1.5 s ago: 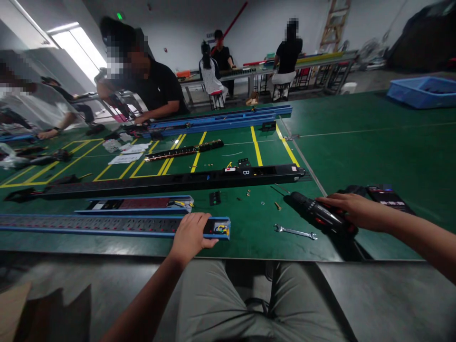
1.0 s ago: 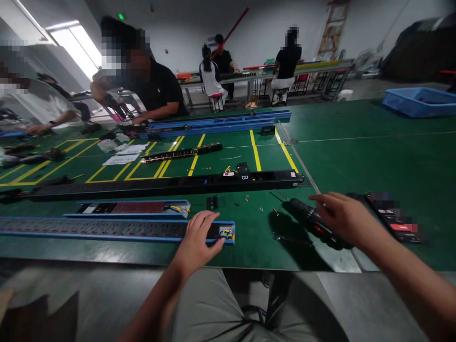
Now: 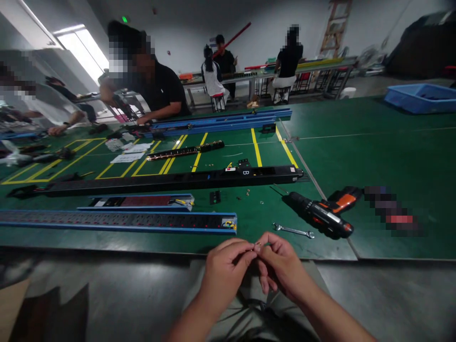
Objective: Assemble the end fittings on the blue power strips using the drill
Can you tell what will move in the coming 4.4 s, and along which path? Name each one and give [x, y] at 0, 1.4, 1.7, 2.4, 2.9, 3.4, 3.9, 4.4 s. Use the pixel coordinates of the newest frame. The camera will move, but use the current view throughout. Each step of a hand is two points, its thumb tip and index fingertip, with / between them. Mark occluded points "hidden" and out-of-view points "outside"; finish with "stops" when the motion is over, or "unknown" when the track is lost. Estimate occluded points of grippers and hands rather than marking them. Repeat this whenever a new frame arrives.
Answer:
long blue power strip: [108, 220] [93, 225] [97, 223] [97, 222] [98, 222] [104, 220] stops
small brass bolt: [256, 248] [235, 225] stops
left hand: [252, 254]/[256, 252] [230, 224]/[231, 224] [231, 223]/[232, 225] [230, 220]/[234, 221] [238, 230]/[236, 228] [237, 237]/[234, 227] [236, 238]/[234, 229] [236, 230]/[237, 226]
right hand: [256, 246]/[255, 253] [238, 227]/[233, 226] [238, 227]/[233, 226] [237, 226]/[235, 227] stops

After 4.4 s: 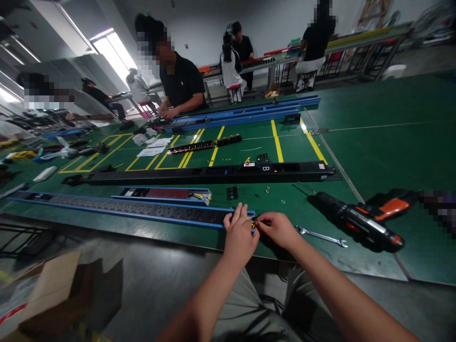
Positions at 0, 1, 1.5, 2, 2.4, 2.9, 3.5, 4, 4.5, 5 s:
long blue power strip: [131, 208] [131, 207] [128, 207] [129, 208] [130, 207] [128, 210] [122, 212] [120, 213] [116, 212] [115, 213]
black end cap bracket: [232, 193] [232, 193] [232, 193] [232, 193] [233, 192] [281, 227] [279, 239] [264, 247] stops
small silver washer: [283, 201] [283, 201] [283, 201] [283, 201] [283, 201] [283, 201] [283, 201] [276, 208] [268, 216] [260, 223]
right hand: [258, 223]/[255, 228] [256, 222]/[254, 226] [257, 223]/[253, 227] [251, 194]/[241, 192] [243, 193]/[242, 195] [285, 236]/[287, 237] [284, 243]/[285, 245] [287, 202]/[285, 198] [285, 202]/[285, 203] [263, 221]/[264, 230]

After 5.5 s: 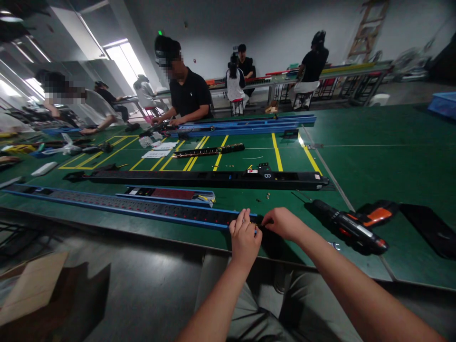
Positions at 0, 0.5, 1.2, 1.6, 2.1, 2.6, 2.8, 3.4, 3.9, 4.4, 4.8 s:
black end cap bracket: hidden hidden hidden hidden hidden hidden hidden [285, 247] [277, 226] [263, 228] [260, 224]
right hand: [268, 227]/[262, 228] [263, 226]/[260, 227] [261, 227]/[260, 227] [266, 227]/[263, 227] [261, 227]/[262, 227] [272, 226]/[262, 224] [274, 227]/[269, 223] [288, 267]/[281, 252] [278, 233]/[275, 233] [267, 236]/[259, 224] [266, 229]/[262, 230]

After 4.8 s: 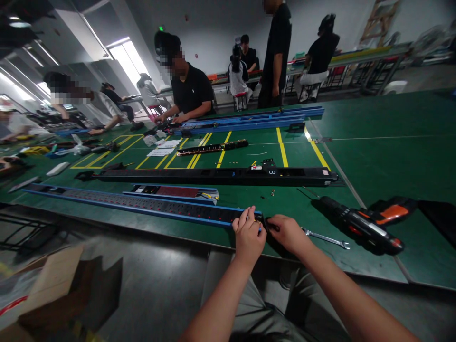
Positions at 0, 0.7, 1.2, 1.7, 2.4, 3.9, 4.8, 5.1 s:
long blue power strip: [138, 204] [139, 203] [143, 202] [148, 200] [151, 200] [152, 200] [157, 201] [156, 201]
left hand: [260, 226]/[262, 228] [263, 226]/[262, 220] [266, 237]/[267, 216] [263, 232]/[265, 217] [263, 233]/[265, 220] stops
right hand: [270, 227]/[267, 228] [264, 227]/[264, 225] [268, 226]/[265, 228] [266, 223]/[264, 227] [267, 225]/[266, 229] [277, 193]/[274, 193] [269, 232]/[266, 236] [270, 231]/[263, 225]

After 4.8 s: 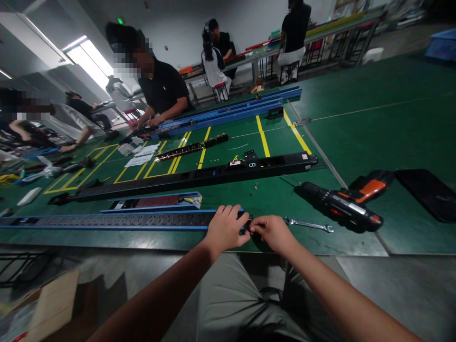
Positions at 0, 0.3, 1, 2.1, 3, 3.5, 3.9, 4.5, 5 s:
left hand: [247, 231]/[247, 219] [247, 231]/[247, 218] [245, 231]/[245, 217] [248, 233]/[246, 219] [245, 238]/[253, 213] [244, 236]/[254, 210] [245, 231]/[255, 209] [245, 230]/[254, 209] [246, 233]/[250, 207]
right hand: [253, 228]/[250, 233] [254, 227]/[247, 222] [254, 227]/[248, 225] [251, 228]/[248, 233] [254, 228]/[251, 232] [248, 223]/[249, 229] [249, 222]/[249, 228] stops

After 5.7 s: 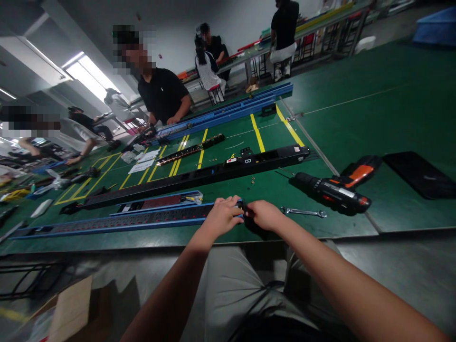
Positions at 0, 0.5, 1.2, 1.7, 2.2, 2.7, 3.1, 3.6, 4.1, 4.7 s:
long blue power strip: [126, 222] [125, 222] [124, 222] [130, 222] [136, 218] [132, 220] [135, 220] [149, 215] [153, 213] [146, 217]
black end cap bracket: [243, 208] [242, 207] [243, 208] [247, 224] [248, 223] [250, 224] [249, 226] [250, 221] [248, 219] [248, 217]
left hand: [243, 222]/[244, 216] [242, 221]/[243, 215] [244, 221]/[241, 218] [246, 233]/[242, 230] [246, 235]/[243, 224] [249, 235]/[248, 221] [249, 238]/[248, 221] [237, 238]/[247, 223] [237, 236]/[247, 221] [238, 233]/[248, 218]
right hand: [249, 214]/[250, 217] [249, 214]/[248, 216] [248, 217]/[249, 219] [250, 231]/[254, 236] [250, 232]/[253, 236] [250, 231]/[253, 237] [256, 216]/[255, 220] [250, 214]/[248, 216] stops

